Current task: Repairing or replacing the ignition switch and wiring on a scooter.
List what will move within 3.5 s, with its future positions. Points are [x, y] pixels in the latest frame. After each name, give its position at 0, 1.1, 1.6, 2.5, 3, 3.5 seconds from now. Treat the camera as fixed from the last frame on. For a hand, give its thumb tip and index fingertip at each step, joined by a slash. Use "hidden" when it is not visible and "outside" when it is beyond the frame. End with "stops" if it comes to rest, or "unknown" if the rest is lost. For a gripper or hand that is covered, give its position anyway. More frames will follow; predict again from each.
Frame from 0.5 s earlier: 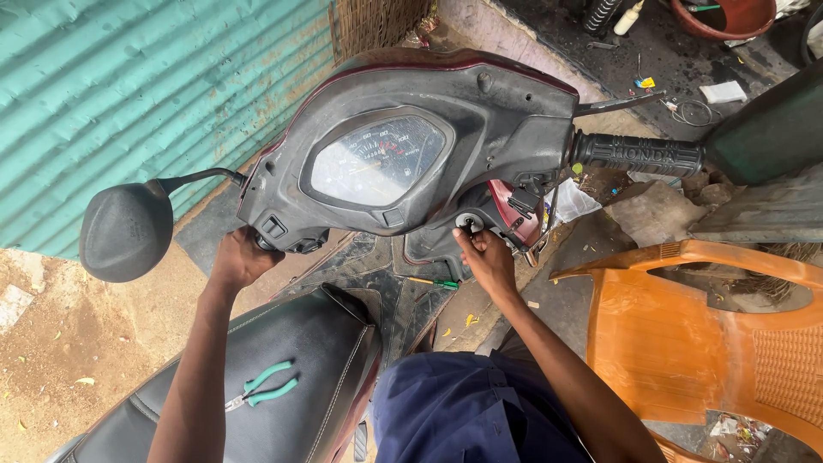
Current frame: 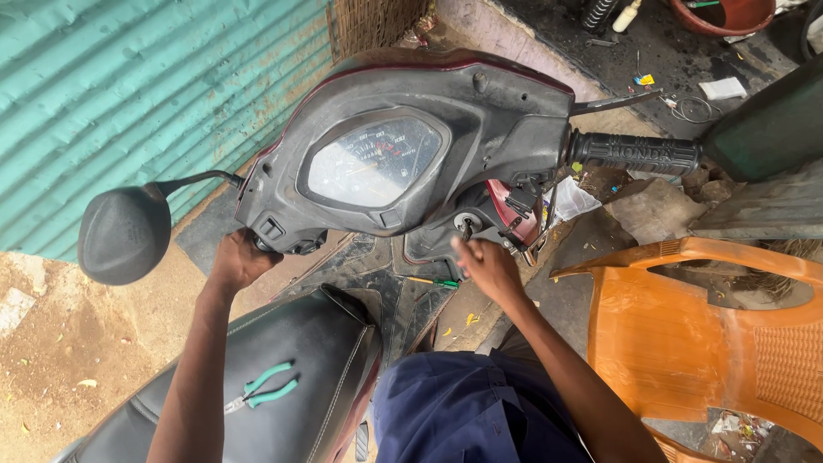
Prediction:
scooter handlebar with speedometer: [409, 154] [407, 180] [408, 198] [398, 173] [400, 165] [395, 155]
black wired switch: [519, 202] [523, 197] [519, 197] [517, 188] [532, 169] [532, 169]
left hand: [245, 221]/[267, 219] [246, 229]/[269, 230] [278, 270]/[257, 276] [254, 228]/[266, 225] [244, 222]/[267, 219] [237, 215]/[263, 214]
right hand: [465, 239]/[464, 250] [516, 224]/[537, 191] [518, 227]/[534, 200] [509, 236]/[534, 188] [482, 239]/[458, 246] [466, 225]/[461, 235]

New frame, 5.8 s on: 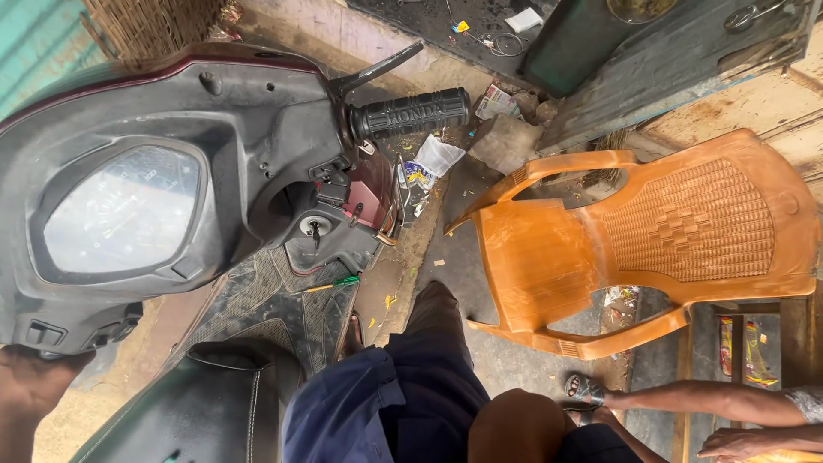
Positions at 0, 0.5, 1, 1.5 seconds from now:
scooter handlebar with speedometer: [167, 186] [211, 192] [222, 198] [227, 205]
black wired switch: [333, 189] [333, 189] [337, 208] [341, 213]
left hand: [45, 334]/[63, 317] [40, 335]/[74, 307] [67, 343]/[89, 322] [52, 348]/[90, 324]

